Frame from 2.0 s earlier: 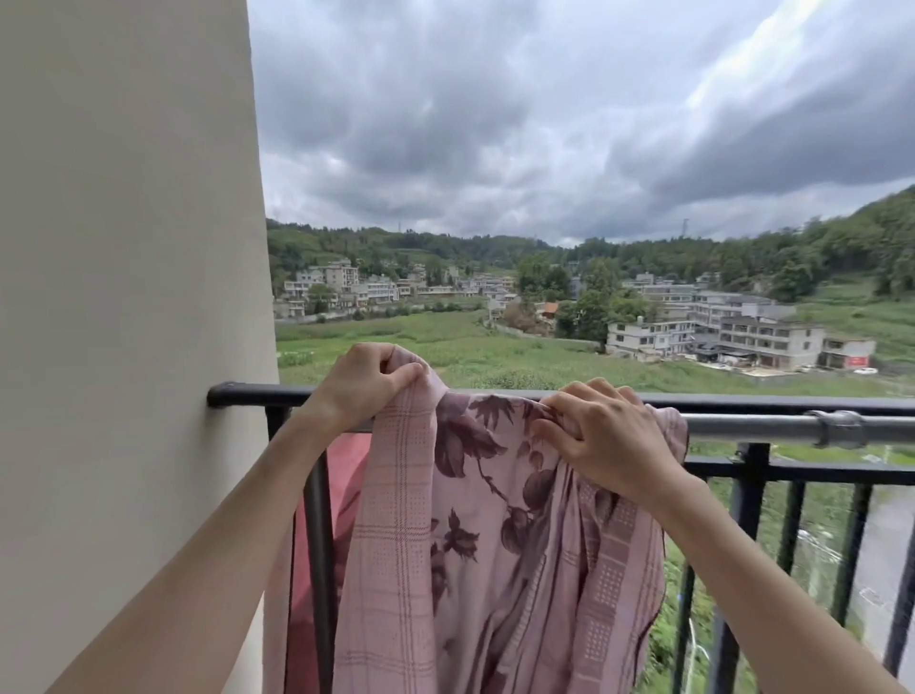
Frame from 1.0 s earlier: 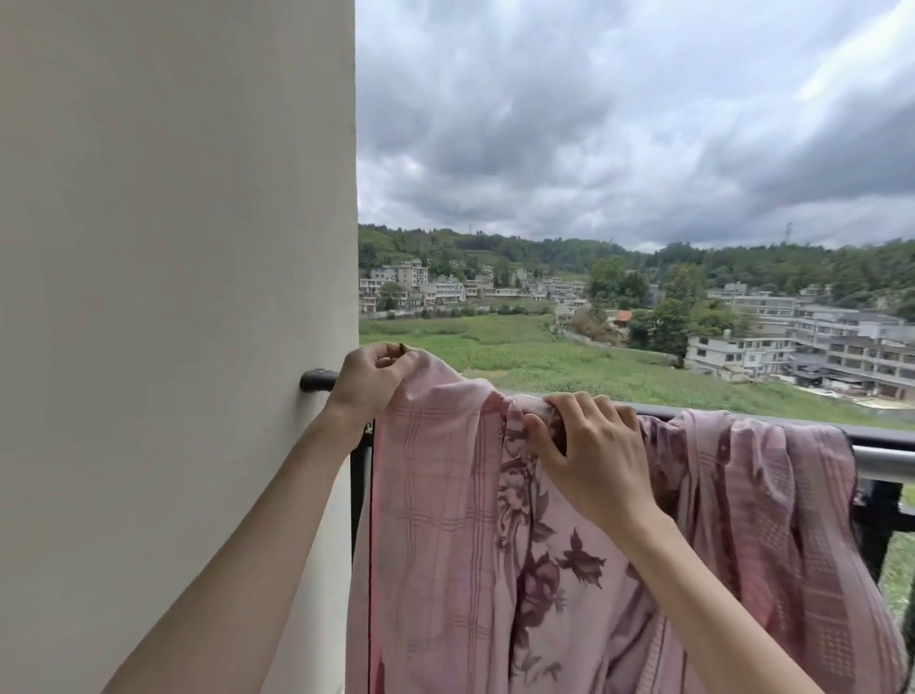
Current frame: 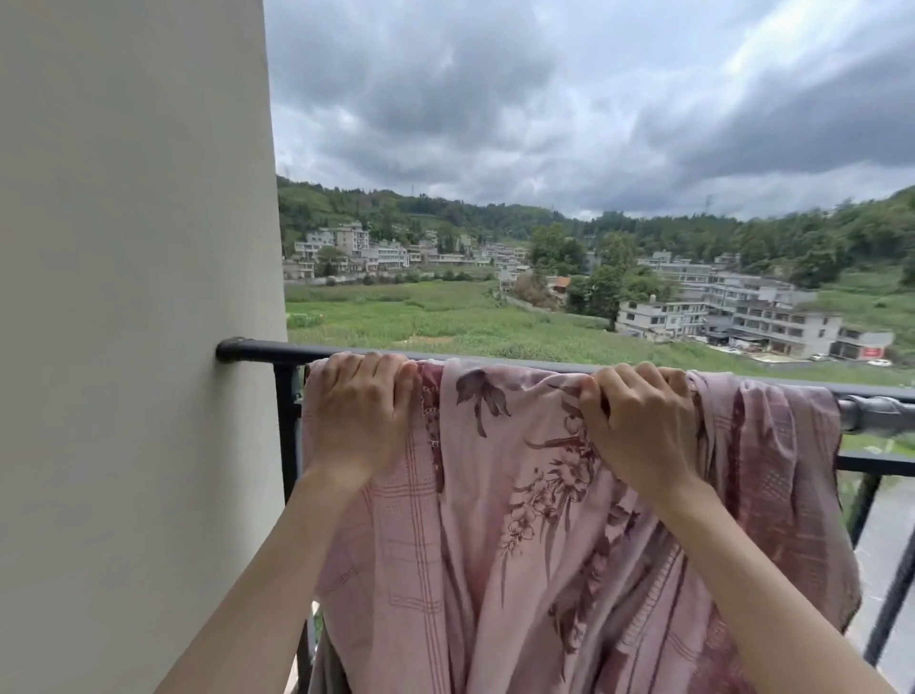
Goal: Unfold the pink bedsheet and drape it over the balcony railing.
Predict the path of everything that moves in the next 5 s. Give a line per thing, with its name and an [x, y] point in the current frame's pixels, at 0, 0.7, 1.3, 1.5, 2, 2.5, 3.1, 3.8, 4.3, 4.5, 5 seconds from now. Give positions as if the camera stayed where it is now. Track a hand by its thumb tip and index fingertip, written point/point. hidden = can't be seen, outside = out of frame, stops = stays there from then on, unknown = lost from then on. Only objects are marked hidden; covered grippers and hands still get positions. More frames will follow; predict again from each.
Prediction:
pink patterned bedsheet: [572, 529] [721, 581] outside outside outside outside outside outside hidden hidden hidden
left hand: [410, 369]/[399, 381] [453, 408]/[435, 418] [474, 451]/[451, 457] [475, 497]/[450, 490] [485, 523]/[451, 507] [503, 545]/[470, 501] [237, 555]/[240, 518] [21, 532]/[79, 608] outside outside unknown
right hand: [592, 374]/[601, 403] [533, 413]/[545, 419] [645, 455]/[632, 423] [651, 510]/[652, 534] [733, 518]/[721, 450] [825, 531]/[787, 545] [424, 599]/[437, 534] outside/[344, 592] outside/[228, 688] outside unknown

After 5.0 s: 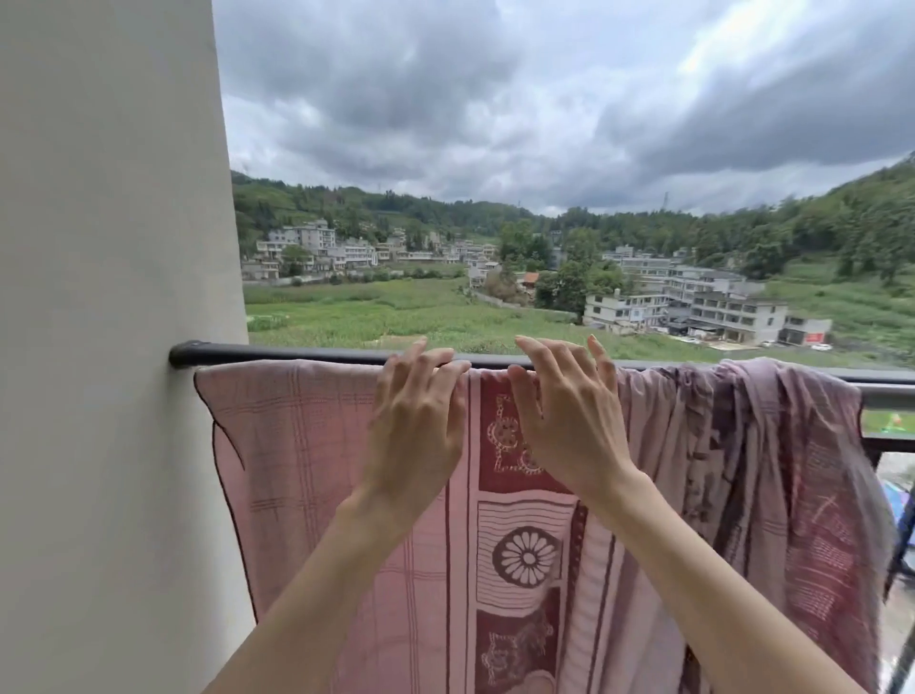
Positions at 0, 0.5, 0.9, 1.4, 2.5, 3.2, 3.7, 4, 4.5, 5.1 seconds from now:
pink patterned bedsheet: [550, 522] [550, 503] [484, 518] [400, 529] [279, 516] [215, 529] [234, 522] [234, 537] [240, 577] [261, 592]
left hand: [460, 385]/[459, 365] [542, 361]/[518, 372] [460, 372]/[446, 387] [392, 379]/[386, 391] [262, 385]/[274, 395] [204, 388]/[225, 399] [214, 390]/[232, 404] [214, 395]/[233, 410] [211, 424]/[234, 436] [221, 431]/[234, 442]
right hand: [512, 366]/[520, 342] [609, 377]/[605, 378] [581, 408]/[599, 372] [539, 407]/[583, 417] [441, 376]/[434, 384] [418, 392]/[493, 355] [338, 406]/[381, 413] [407, 415]/[426, 389] [443, 484]/[487, 465] [464, 452]/[446, 447]

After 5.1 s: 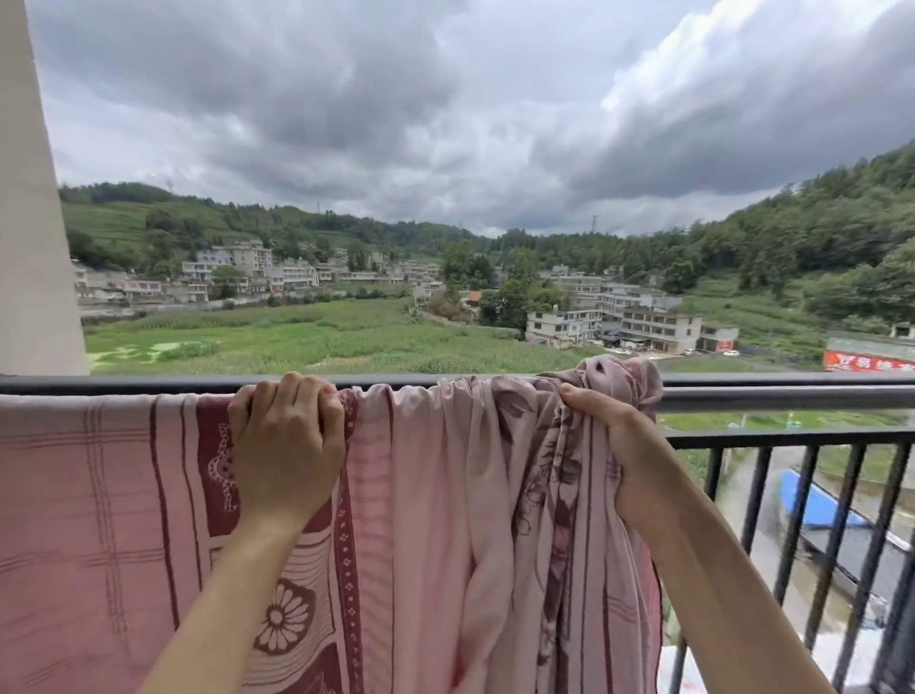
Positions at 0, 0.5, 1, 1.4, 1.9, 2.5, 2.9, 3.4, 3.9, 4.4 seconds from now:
pink patterned bedsheet: [379, 537] [434, 511] [440, 494] [462, 463] [572, 452] [649, 444] [689, 444] [745, 427] [794, 447] [805, 453]
left hand: [322, 392]/[320, 409] [346, 361]/[340, 381] [391, 356]/[386, 374] [420, 342]/[413, 358] [598, 324]/[589, 302] [622, 344]/[598, 355] [701, 355]/[677, 350] [682, 345]/[659, 355] [785, 358]/[761, 368] [809, 361]/[775, 348]
right hand: [554, 394]/[532, 395] [681, 374]/[690, 391] [461, 372]/[471, 350] [583, 336]/[582, 345] [656, 334]/[648, 350] [770, 340]/[754, 351] [743, 348]/[731, 353] [834, 345]/[814, 352] [849, 361]/[833, 360] [912, 361]/outside

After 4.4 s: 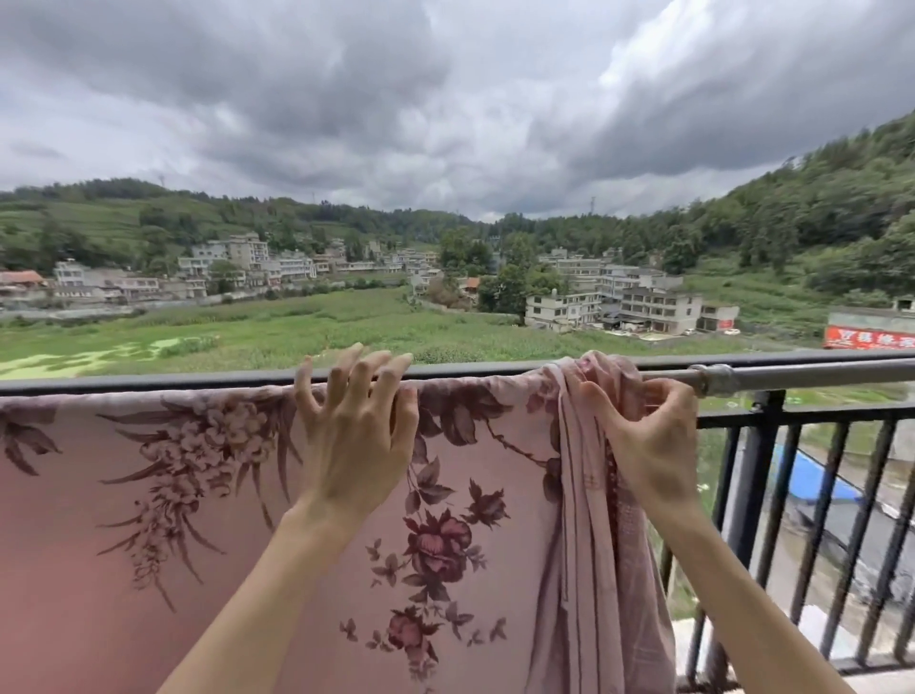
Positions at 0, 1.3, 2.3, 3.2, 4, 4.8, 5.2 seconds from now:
pink patterned bedsheet: [379, 544] [302, 595] outside outside outside outside outside
left hand: [407, 389]/[404, 364] [257, 436]/[267, 437] [391, 497]/[373, 463] [494, 552]/[473, 506] [187, 669]/[203, 567] [94, 601]/[164, 524] outside
right hand: [583, 382]/[630, 388] [596, 428]/[592, 421] [624, 464]/[634, 468] [627, 568]/[636, 577] [684, 642]/[613, 643] [630, 547]/[613, 574] [336, 521]/[336, 617]

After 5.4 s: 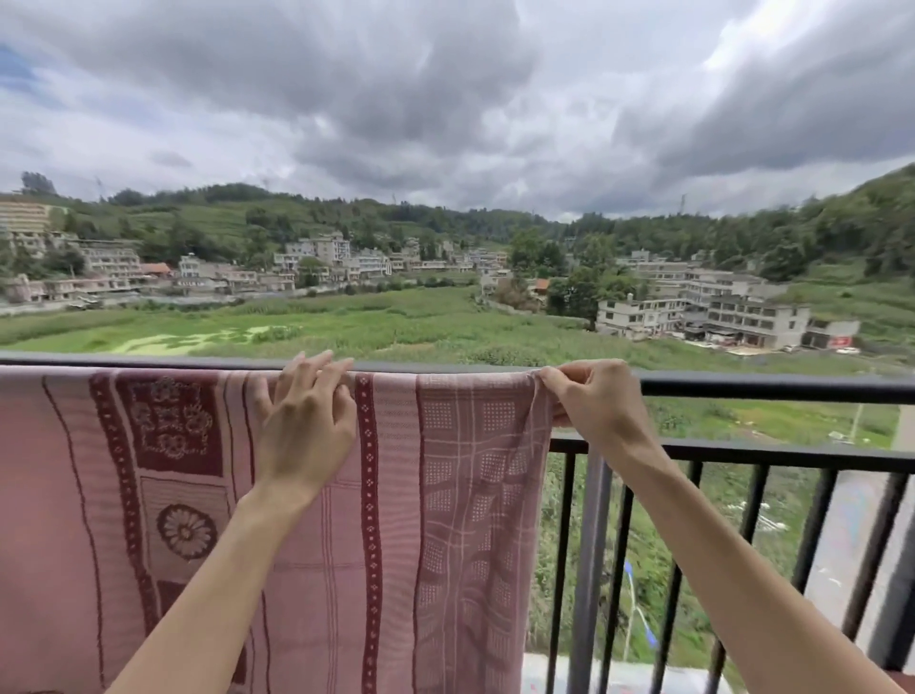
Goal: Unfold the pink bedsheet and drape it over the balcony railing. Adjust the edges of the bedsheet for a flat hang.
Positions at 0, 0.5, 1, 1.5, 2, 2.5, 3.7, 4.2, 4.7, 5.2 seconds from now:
pink patterned bedsheet: [307, 537] [190, 536] outside outside outside outside outside stops
left hand: [344, 388]/[349, 358] [443, 392]/[423, 385] [196, 364]/[221, 374] [93, 353]/[116, 358] [43, 351]/[49, 333] outside outside outside outside outside
right hand: [542, 365]/[541, 404] [420, 350]/[424, 370] [220, 375]/[252, 369] [151, 364]/[181, 368] [113, 342]/[95, 354] [39, 338]/[41, 341] outside outside outside outside

